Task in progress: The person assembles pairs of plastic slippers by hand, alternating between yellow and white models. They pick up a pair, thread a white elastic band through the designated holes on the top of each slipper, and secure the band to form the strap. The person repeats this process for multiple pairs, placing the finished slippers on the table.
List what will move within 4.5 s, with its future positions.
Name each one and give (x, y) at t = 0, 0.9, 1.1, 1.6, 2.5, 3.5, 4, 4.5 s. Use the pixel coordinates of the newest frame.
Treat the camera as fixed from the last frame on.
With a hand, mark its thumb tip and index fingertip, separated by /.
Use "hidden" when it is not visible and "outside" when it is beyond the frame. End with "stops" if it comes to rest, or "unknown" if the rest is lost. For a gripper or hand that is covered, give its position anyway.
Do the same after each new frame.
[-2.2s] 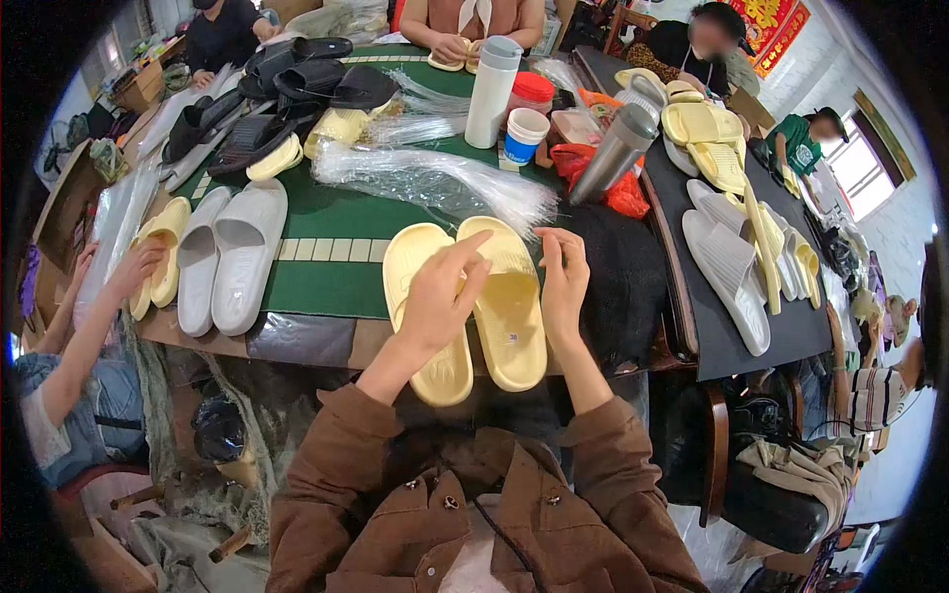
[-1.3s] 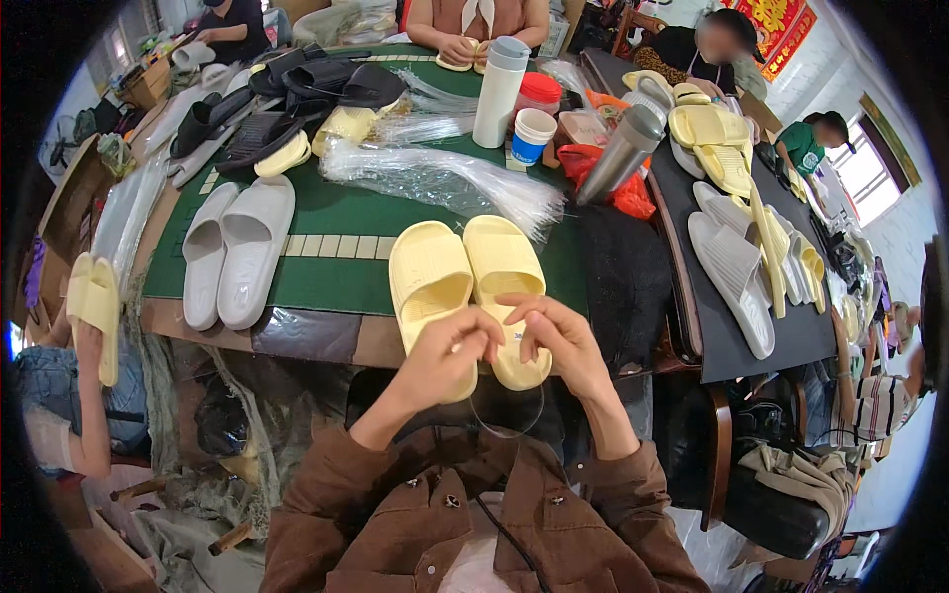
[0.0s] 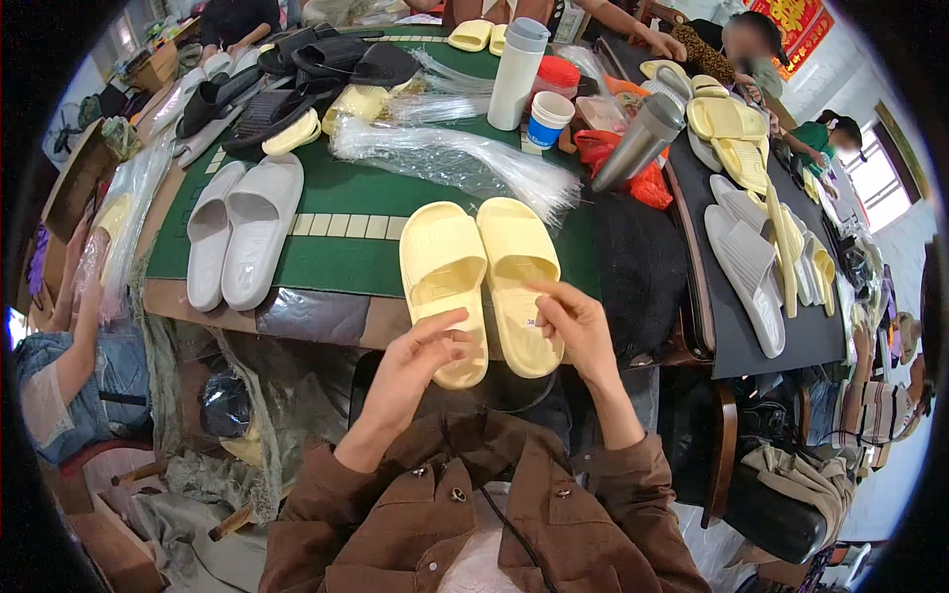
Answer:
thin clear plastic tie: (512, 406) (486, 309) hidden hidden hidden (490, 221) (487, 213) (476, 199)
left hand: (451, 340)/(467, 319) (491, 312)/(452, 257) (509, 301)/(470, 253) (505, 290)/(471, 240) (493, 275)/(473, 250) stops
right hand: (538, 300)/(527, 288) (502, 271)/(501, 266) (499, 266)/(495, 255) (500, 268)/(499, 270) (501, 270)/(499, 278) (491, 203)/(495, 202) (501, 192)/(493, 196) (474, 180)/(477, 180)

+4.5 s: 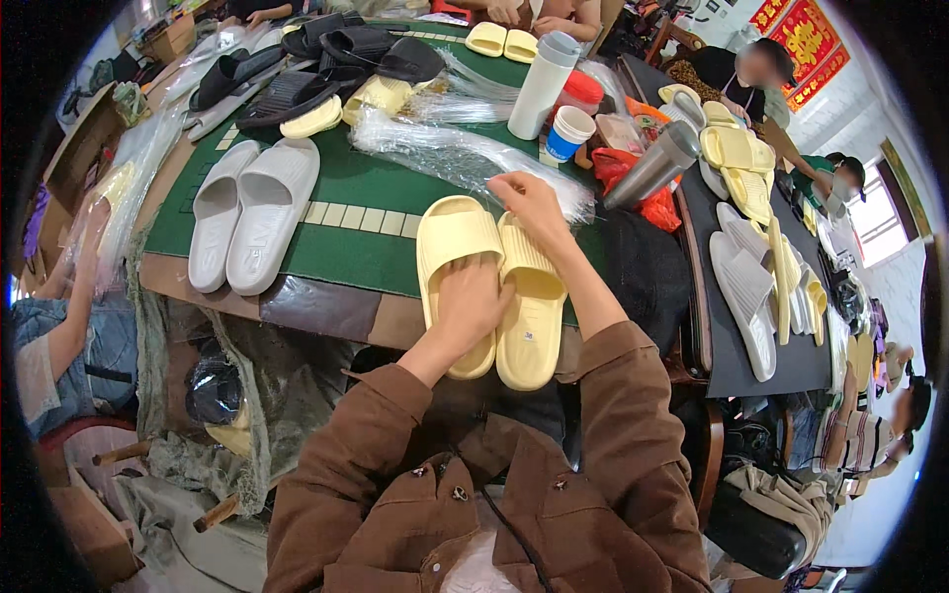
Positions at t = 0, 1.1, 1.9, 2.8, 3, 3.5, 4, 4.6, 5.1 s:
yellow slipper (left foot): (460, 282) (467, 306) stops
thin clear plastic tie: (494, 205) (519, 214) (514, 206) (506, 208) (506, 209) (507, 208) (505, 210) (505, 219) hidden
left hand: (511, 276)/(491, 261) (514, 251)/(508, 224) (507, 209)/(504, 204) (503, 211)/(497, 211) (505, 213)/(500, 213) (503, 214)/(500, 211) (504, 216)/(506, 200) (497, 216)/(499, 212) (494, 211)/(498, 210)
right hand: (495, 186)/(496, 186) (526, 195)/(524, 195) (522, 207)/(519, 205) (515, 212)/(509, 206) (513, 213)/(508, 205) (515, 213)/(513, 204) (514, 214)/(513, 211) (544, 192)/(534, 196) (640, 216)/(634, 217)

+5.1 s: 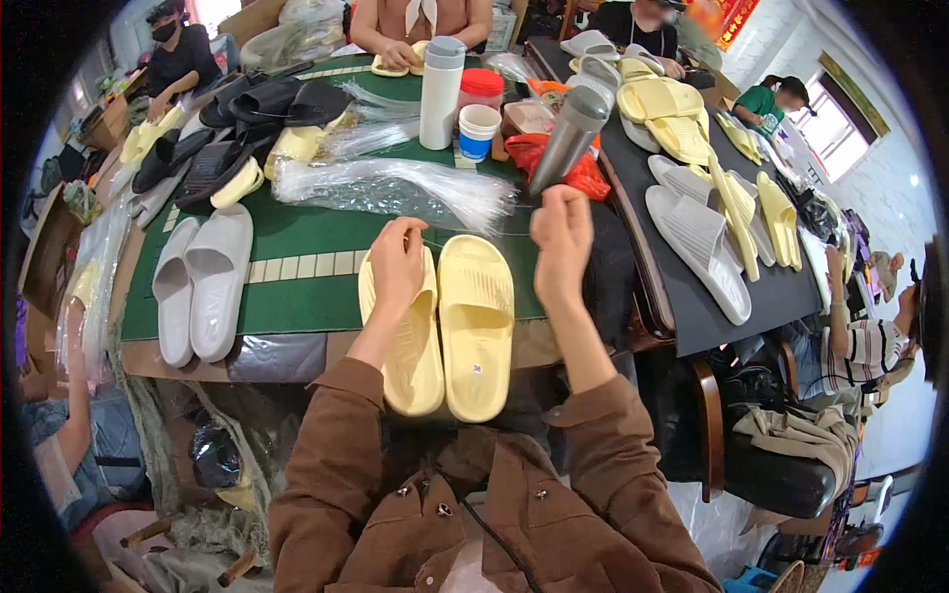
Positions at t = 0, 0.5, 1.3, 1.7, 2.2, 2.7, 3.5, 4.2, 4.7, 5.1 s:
yellow slipper (left foot): (406, 326) (406, 326) (405, 315) (347, 305) (213, 287) (199, 286) stops
yellow slipper (right foot): (476, 323) (476, 323) (479, 321) (419, 306) (262, 277) (243, 274) (242, 282) stops
light grey slipper (left foot): (700, 249) (700, 249) (682, 220) (678, 235) (679, 249) (651, 257) (403, 324) (403, 325) (397, 327) (389, 327)
light grey slipper (right foot): (687, 185) (687, 185) (691, 185) (685, 193) (690, 203) (667, 211) (474, 291) (479, 291) (477, 305) (469, 306)
left hand: (415, 229)/(420, 226) (428, 229)/(432, 228) (470, 359)/(460, 318) (399, 325)/(388, 283) (245, 291)/(238, 265) (237, 306)/(229, 283) (364, 309)/(345, 271) (441, 277)/(428, 234) (453, 287)/(457, 248) (382, 223)/(373, 208)
right hand: (553, 194)/(547, 197) (738, 252)/(743, 245) (709, 217)/(710, 211) (709, 230)/(709, 219) (708, 236)/(706, 218) (683, 247)/(683, 226) (444, 297)/(458, 288) (537, 178)/(511, 136) (531, 186)/(529, 179) (503, 228)/(500, 224)

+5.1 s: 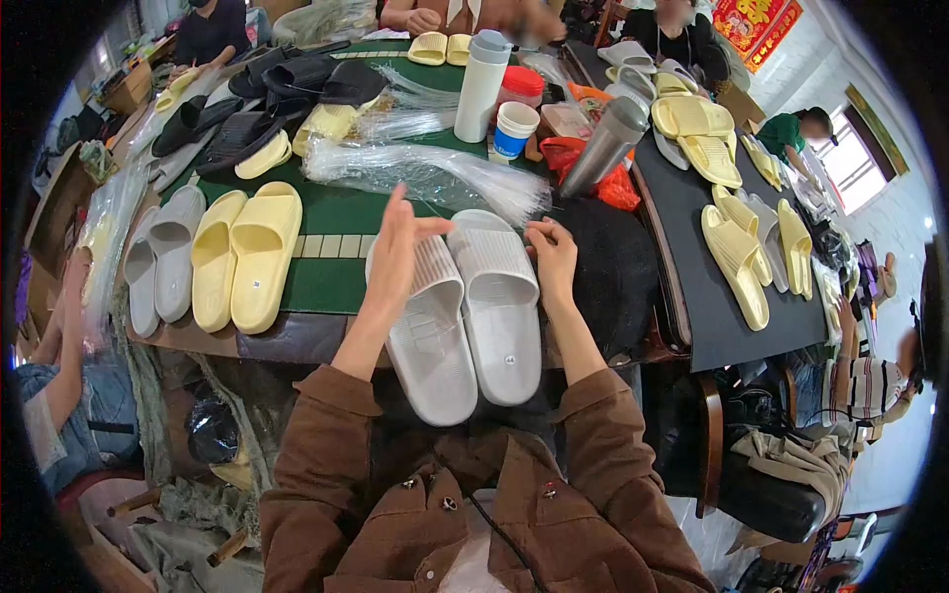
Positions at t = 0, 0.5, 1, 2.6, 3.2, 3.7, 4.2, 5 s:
thin clear plastic tie: hidden hidden (524, 214) (474, 368) (453, 343) (501, 407) hidden hidden
left hand: (417, 209)/(405, 193) (429, 227)/(440, 214) (433, 233)/(446, 223) (462, 389)/(482, 387) (452, 386)/(463, 374) (421, 359)/(434, 346) (478, 342)/(438, 285) (472, 304)/(445, 280)
right hand: (532, 227)/(529, 223) (524, 210)/(522, 209) (534, 206)/(527, 204) (492, 352)/(470, 348) (460, 353)/(450, 350) (554, 288)/(546, 285) (491, 307)/(486, 284) (478, 295)/(476, 281)

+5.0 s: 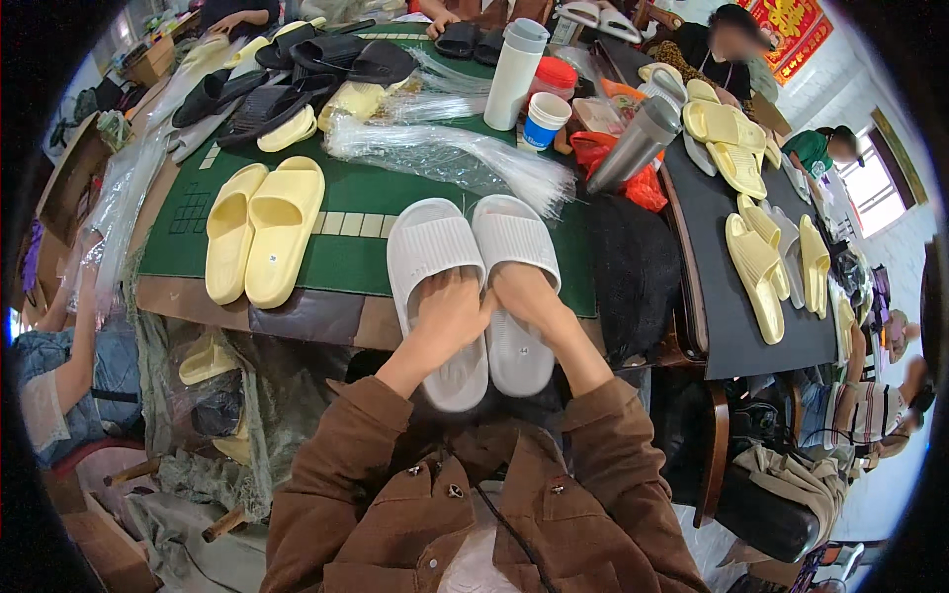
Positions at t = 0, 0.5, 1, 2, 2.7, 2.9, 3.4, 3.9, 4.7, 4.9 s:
light grey slipper (right foot): (519, 289) (522, 310) stops
thin clear plastic tie: hidden hidden hidden hidden (490, 217) (480, 220) (486, 203) (498, 195) stops
left hand: (491, 293)/(465, 267) (496, 289)/(470, 277) (495, 289)/(467, 271) (490, 319)/(465, 301) (492, 317)/(467, 299) (499, 308)/(474, 291) (503, 268)/(489, 250) (487, 201)/(489, 193) stops
right hand: (497, 284)/(496, 270) (538, 218)/(540, 214) (525, 203)/(532, 182) (570, 213)/(572, 211) (508, 205)/(500, 202) (483, 209)/(486, 208) (496, 192)/(495, 190) (505, 193)/(503, 186) stops

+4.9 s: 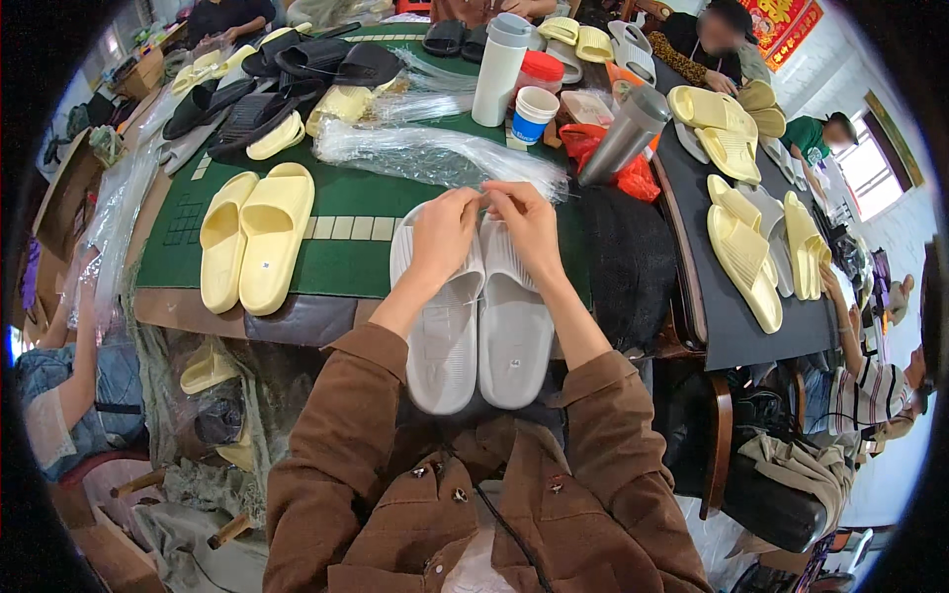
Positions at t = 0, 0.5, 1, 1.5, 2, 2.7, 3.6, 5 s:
light grey slipper (left foot): (440, 308) (440, 308) (440, 308) (440, 308) (440, 308) (440, 308) (313, 263) (195, 249)
light grey slipper (right foot): (516, 307) (516, 307) (516, 307) (516, 307) (516, 307) (516, 307) (393, 276) (247, 237)
yellow slipper (left foot): (744, 264) (744, 264) (744, 264) (744, 264) (744, 264) (711, 247) (710, 250) (473, 296)
yellow slipper (right foot): (738, 212) (738, 212) (738, 212) (738, 212) (738, 212) (730, 205) (726, 209) (519, 252)
left hand: (473, 203)/(476, 198) (474, 204)/(475, 198) (471, 204)/(475, 198) (467, 205)/(466, 169) (471, 213)/(481, 198) (482, 219)/(499, 202) (362, 298)/(352, 270) (394, 281)/(392, 244)
right hand: (493, 194)/(486, 183) (485, 198)/(475, 185) (489, 196)/(477, 189) (576, 166)/(548, 164) (780, 278)/(780, 267) (729, 235)/(728, 223) (726, 231)/(730, 224) (508, 264)/(522, 264)

